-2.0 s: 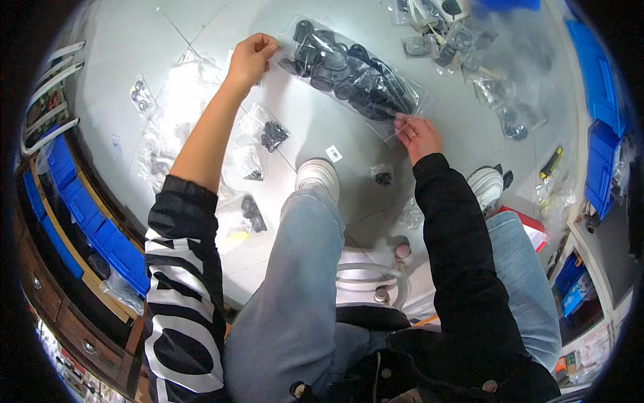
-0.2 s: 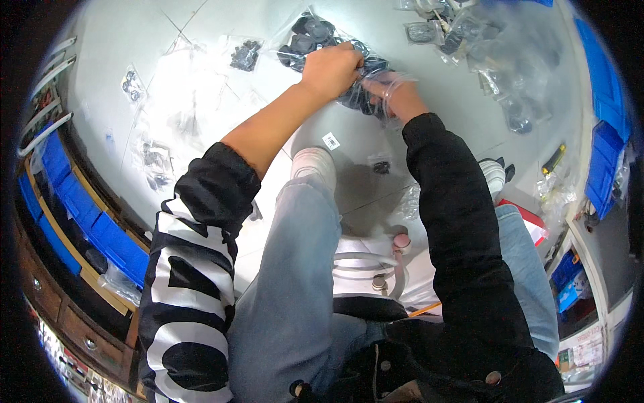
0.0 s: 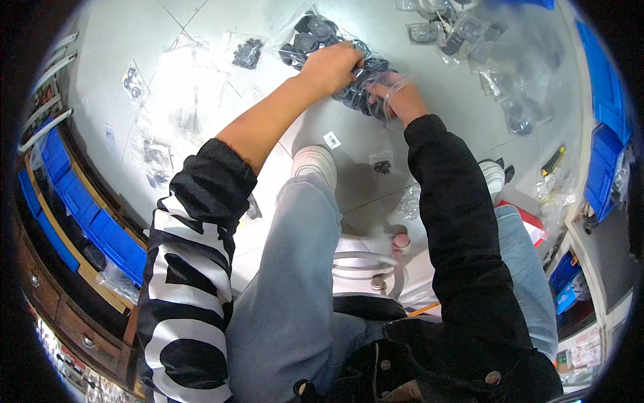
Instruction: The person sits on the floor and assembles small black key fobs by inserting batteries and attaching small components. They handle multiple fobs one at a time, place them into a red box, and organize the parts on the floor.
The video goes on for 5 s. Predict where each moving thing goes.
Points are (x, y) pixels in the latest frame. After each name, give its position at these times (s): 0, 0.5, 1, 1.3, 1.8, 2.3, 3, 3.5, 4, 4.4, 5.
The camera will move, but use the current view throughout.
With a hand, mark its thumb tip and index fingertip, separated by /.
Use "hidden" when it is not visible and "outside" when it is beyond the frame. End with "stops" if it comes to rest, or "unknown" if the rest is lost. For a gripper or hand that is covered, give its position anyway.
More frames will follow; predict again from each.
black oval key fob shell: hidden hidden (423, 120) (463, 200) outside hidden outside outside outside outside hidden
black rounded key fob shell: hidden hidden (437, 124) (485, 214) outside outside outside outside outside outside hidden
left hand: (352, 75)/(356, 65) (348, 72)/(350, 68) (341, 59)/(341, 57) (394, 175)/(395, 151) outside unknown
right hand: (365, 84)/(370, 87) (361, 87)/(367, 81) (423, 120)/(423, 122) (476, 219)/(468, 183) outside unknown

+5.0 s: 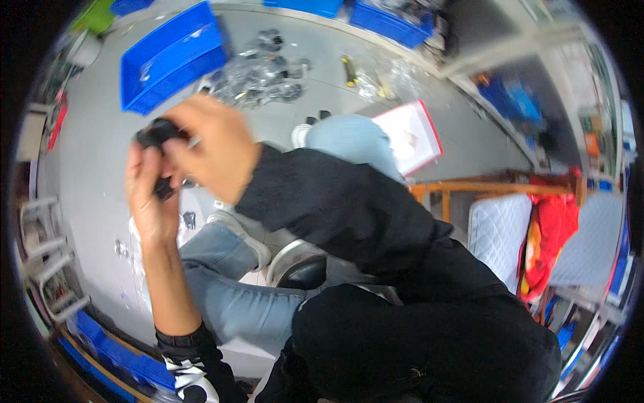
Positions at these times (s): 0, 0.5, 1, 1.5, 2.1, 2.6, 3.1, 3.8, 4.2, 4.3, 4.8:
black oval key fob shell: (151, 138) (106, 161) (73, 183) (90, 174) (101, 250) (208, 339) (227, 332) (248, 323) (206, 322) (202, 318) hidden
black rounded key fob shell: (167, 129) (89, 180) (78, 176) (92, 167) hidden hidden hidden hidden hidden hidden hidden
bunch of black key fob halves: (163, 187) (127, 202) (101, 214) (112, 206) (120, 270) (222, 344) hidden hidden hidden hidden hidden
clear zip bag with a few black key parts: (214, 278) (214, 278) (214, 278) (214, 278) (214, 278) (214, 278) (214, 278) (225, 296) (207, 302) (199, 304) (228, 277)
left hand: (149, 154)/(152, 134) (102, 230)/(105, 212) (75, 195)/(84, 175) (87, 183)/(94, 162) (93, 270)/(102, 268) (203, 346)/(204, 337) (213, 299)/(213, 300) (241, 321)/(243, 322) (205, 318)/(205, 319) (204, 313)/(203, 313) (261, 285)/(257, 287)
right hand: (172, 146)/(167, 128) (105, 196)/(105, 181) (144, 138)/(152, 112) (374, 195)/(377, 192) (385, 99)/(383, 85) (341, 93)/(335, 68) (393, 75)/(388, 60) (388, 76)/(382, 61) (385, 74)/(380, 59) (384, 74)/(380, 60) (389, 69)/(384, 57)

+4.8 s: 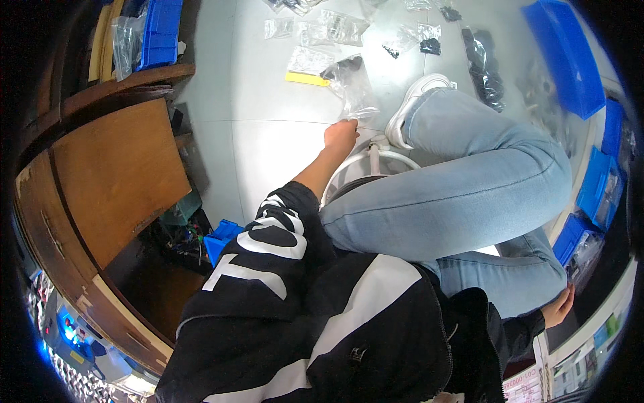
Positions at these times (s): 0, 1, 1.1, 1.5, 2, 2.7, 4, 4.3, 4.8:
black oval key fob shell: hidden hidden hidden hidden (603, 202) (601, 200) hidden hidden (521, 192)
bunch of black key fob halves: hidden hidden hidden hidden (587, 219) (586, 216) (523, 188) (513, 205) hidden
clear zip bag with a few black key parts: (349, 85) (613, 105) hidden hidden (631, 198) (611, 173) (577, 190) (563, 202) (545, 230)

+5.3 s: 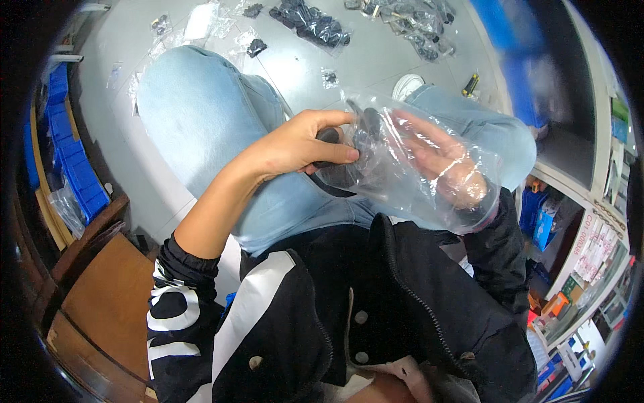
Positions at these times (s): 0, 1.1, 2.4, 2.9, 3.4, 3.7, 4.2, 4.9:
black oval key fob shell: (328, 138) (317, 182) (329, 182) (338, 186) (307, 135) (316, 139) (323, 144) (330, 141)
bunch of black key fob halves: hidden hidden hidden hidden (306, 171) (313, 174) (319, 178) (326, 178)
clear zip bag with a few black key parts: (408, 161) (380, 188) (389, 192) (391, 196) (381, 162) (383, 170) (387, 167) (394, 168)
left hand: (356, 155)/(359, 141) (340, 200)/(345, 164) (357, 200)/(372, 152) (357, 206)/(367, 180) (323, 130)/(342, 131) (335, 135)/(351, 126) (352, 155)/(362, 129) (358, 148)/(365, 124)
right hand: (424, 152)/(401, 118) (368, 167)/(364, 156) (394, 177)/(386, 154) (382, 167)/(385, 147) (412, 147)/(390, 143) (384, 160)/(365, 148) (389, 153)/(363, 156) (375, 164)/(368, 155)

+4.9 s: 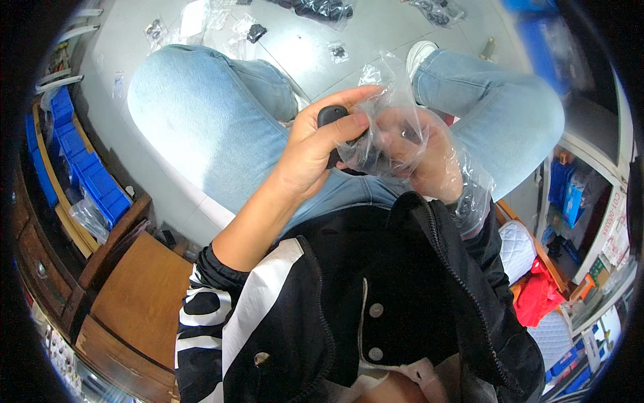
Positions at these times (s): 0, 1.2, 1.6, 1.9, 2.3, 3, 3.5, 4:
black oval key fob shell: (333, 117) (337, 96) (315, 78) (317, 73) (378, 43) (377, 44) (353, 23) (139, 19)
bunch of black key fob halves: (333, 158) hidden (330, 125) (322, 102) (386, 86) (383, 89) (372, 67) (164, 41)
clear zip bag with a few black key parts: (408, 141) (418, 132) (406, 112) (435, 88) (473, 67) (489, 60) (452, 24) outside
left hand: (363, 121)/(371, 95) (369, 84)/(368, 86) (330, 60)/(345, 60) (318, 48)/(345, 44) (417, 33)/(416, 53) (419, 30)/(412, 58) (394, 1)/(398, 34) outside
right hand: (385, 138)/(378, 129) (370, 129)/(379, 108) (427, 104)/(407, 93) (502, 67)/(466, 45) (565, 69)/(500, 18) unknown

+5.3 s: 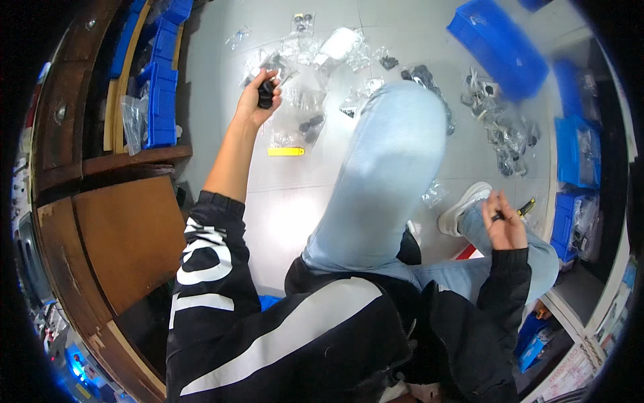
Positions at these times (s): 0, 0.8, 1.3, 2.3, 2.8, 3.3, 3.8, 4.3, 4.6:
black oval key fob shell: (267, 87) (411, 68) (522, 86) hidden hidden (466, 124) (503, 108) (529, 130) (541, 128)
black rounded key fob shell: hidden hidden (532, 107) (480, 150) (444, 137) (444, 136) hidden hidden hidden
bunch of black key fob halves: (266, 99) (518, 108) (530, 107) (442, 164) (455, 154) (470, 139) (489, 122) (508, 118) (520, 116)
small black key component: (498, 216) (535, 175) (557, 144) hidden hidden hidden hidden (545, 149) (553, 152)
left hand: (264, 71)/(277, 74) (531, 84)/(542, 97) (528, 74)/(552, 88) (457, 153)/(457, 163) (467, 145)/(466, 155) (467, 99)/(490, 132) (501, 79)/(505, 117) (537, 131)/(531, 126) (537, 135)/(544, 123)
right hand: (509, 200)/(501, 189) (549, 130)/(536, 123) (552, 130)/(544, 125) (488, 159)/(485, 160) (448, 135)/(447, 139) (445, 138)/(443, 141) (530, 134)/(517, 131) (533, 141)/(532, 136) (542, 142)/(542, 135)

